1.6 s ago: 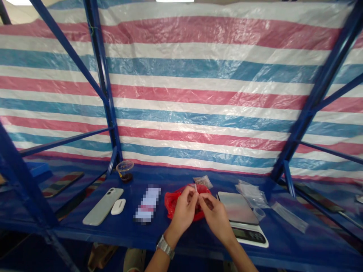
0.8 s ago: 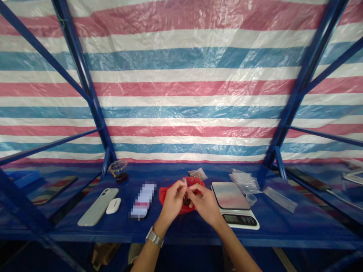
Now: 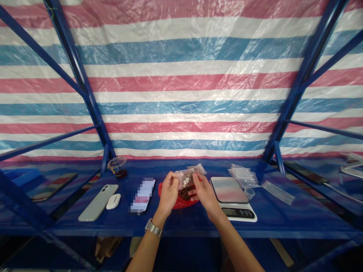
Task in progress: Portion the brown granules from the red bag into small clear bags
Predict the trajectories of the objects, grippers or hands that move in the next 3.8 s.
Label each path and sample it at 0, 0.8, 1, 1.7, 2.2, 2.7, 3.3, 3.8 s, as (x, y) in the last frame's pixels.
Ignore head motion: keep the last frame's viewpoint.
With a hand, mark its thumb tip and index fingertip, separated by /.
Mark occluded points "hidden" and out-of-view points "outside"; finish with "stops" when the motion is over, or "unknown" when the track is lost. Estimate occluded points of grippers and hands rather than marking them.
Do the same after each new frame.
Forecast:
small clear zip bag: (185, 180) (189, 178) (191, 176) (185, 174) (176, 178) (186, 178) (188, 180) (191, 178)
left hand: (178, 176)/(177, 183) (192, 186)/(187, 172) (192, 187)/(187, 171) (187, 184)/(179, 172) (181, 188)/(174, 175) (185, 186)/(184, 174) (184, 184)/(187, 174) (180, 180)/(177, 170)
right hand: (193, 173)/(192, 176) (190, 175)/(189, 172) (193, 175)/(193, 169) (194, 176)/(198, 170) (196, 172)/(194, 171) (187, 176)/(188, 171) (194, 180)/(189, 177) (200, 174)/(196, 172)

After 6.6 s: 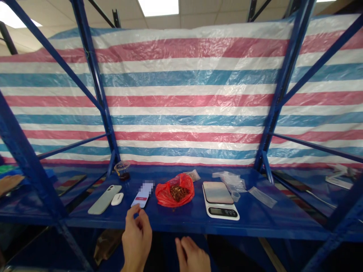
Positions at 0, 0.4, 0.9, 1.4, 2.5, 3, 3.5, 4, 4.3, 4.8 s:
small clear zip bag: (194, 175) (194, 175) (194, 169) (181, 174) (176, 179) (177, 179) (174, 180) (172, 180) (176, 180) (177, 180)
left hand: (143, 210)/(139, 206) (160, 188)/(159, 183) (159, 181)/(158, 175) (183, 169)/(183, 171) (177, 178)/(177, 182) (174, 180)/(176, 183) (171, 174)/(173, 180) (178, 182)/(168, 173) (180, 186)/(176, 172) (179, 187)/(176, 173)
right hand: (179, 240)/(180, 252) (203, 174)/(202, 179) (196, 164)/(197, 171) (180, 173)/(179, 176) (176, 181)/(177, 185) (177, 179)/(177, 183) (179, 179)/(175, 181) (184, 181)/(179, 179) (176, 183)/(177, 172) (180, 180)/(180, 171)

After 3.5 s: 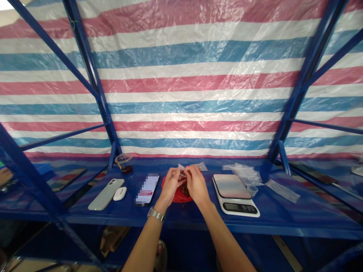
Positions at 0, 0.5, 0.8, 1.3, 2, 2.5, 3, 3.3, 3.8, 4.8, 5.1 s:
small clear zip bag: (182, 173) (180, 172) (185, 173) (185, 173) (186, 170) (188, 170) (232, 164) (228, 167) hidden hidden hidden
small clear zip bag: (200, 167) (200, 167) (200, 167) (200, 167) (200, 167) (200, 167) (200, 167) (200, 167) (193, 164) (189, 171) (190, 172)
left hand: (179, 166)/(180, 173) (186, 175)/(175, 165) (189, 180)/(183, 164) (187, 181)/(184, 166) (187, 179)/(185, 165) (186, 179)/(186, 163) (180, 173)/(178, 161) (172, 177)/(172, 168) (173, 176)/(178, 169) (193, 172)/(194, 174) (194, 171)/(195, 173)
right hand: (188, 171)/(184, 174) (194, 174)/(188, 171) (185, 177)/(186, 164) (189, 173)/(188, 163) (193, 172)/(190, 163) (192, 173)/(188, 164) (234, 156)/(233, 156) (232, 163)/(232, 158) (203, 164)/(204, 167) (194, 176)/(192, 178) (195, 175)/(192, 174)

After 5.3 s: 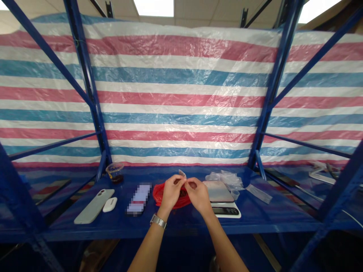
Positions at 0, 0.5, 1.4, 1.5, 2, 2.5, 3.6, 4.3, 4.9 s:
red plastic bag of granules: (178, 198) (178, 198) (178, 198) (178, 198) (178, 198) (178, 198) (178, 198) (176, 189) (175, 183)
small clear zip bag: (183, 177) (179, 177) (179, 178) (179, 178) (183, 178) (182, 179) (211, 171) hidden hidden
left hand: (186, 178)/(186, 181) (177, 177)/(177, 179) (181, 186)/(177, 176) (182, 186)/(178, 174) (181, 188)/(180, 173) (180, 189)/(179, 173) (172, 181)/(168, 170) (158, 186)/(165, 180) (155, 179)/(160, 177)
right hand: (185, 181)/(184, 184) (187, 177)/(186, 177) (181, 178)/(183, 177) (183, 177)/(184, 178) (189, 179)/(190, 175) (186, 180)/(185, 174) (220, 169)/(221, 165) (190, 174)/(190, 177) (193, 168)/(190, 170)

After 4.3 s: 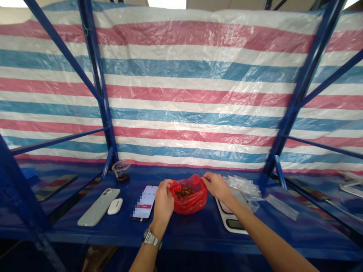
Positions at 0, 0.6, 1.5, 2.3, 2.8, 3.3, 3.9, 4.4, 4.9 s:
empty clear zip bag: hidden hidden hidden (218, 176) (198, 201) (199, 199) (197, 198) (202, 207) (204, 216)
white digital kitchen scale: (233, 212) (233, 212) (233, 212) (233, 212) (232, 205) (226, 203) (226, 209) stops
left hand: (166, 189)/(174, 184) (163, 182)/(169, 180) (168, 199)/(169, 191) (204, 203)/(201, 188) (211, 204)/(207, 199) (212, 202)/(207, 198) (208, 199)/(206, 196) (212, 209)/(213, 206) (215, 218)/(213, 214)
right hand: (202, 178)/(201, 182) (206, 172)/(202, 174) unknown

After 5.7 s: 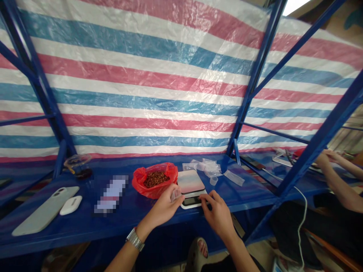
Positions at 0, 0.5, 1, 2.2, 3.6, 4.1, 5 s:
empty clear zip bag: (175, 196) (166, 195) (155, 182) (160, 179) (130, 180) (141, 182) (139, 180)
small clear plastic cup: (213, 181) (213, 181) (213, 181) (213, 181) (214, 180) (166, 175) (158, 178)
left hand: (186, 195)/(182, 195) (172, 185)/(173, 184) (159, 172)/(161, 171) (164, 173)/(163, 172) (136, 174)/(133, 172) (147, 184)/(142, 177) (145, 180)/(140, 174)
right hand: (204, 200)/(199, 198) (205, 197)/(201, 197) (210, 197)/(205, 197) (211, 199)/(206, 197) (212, 180)/(217, 175) (169, 176)/(163, 172) (158, 184)/(150, 182)

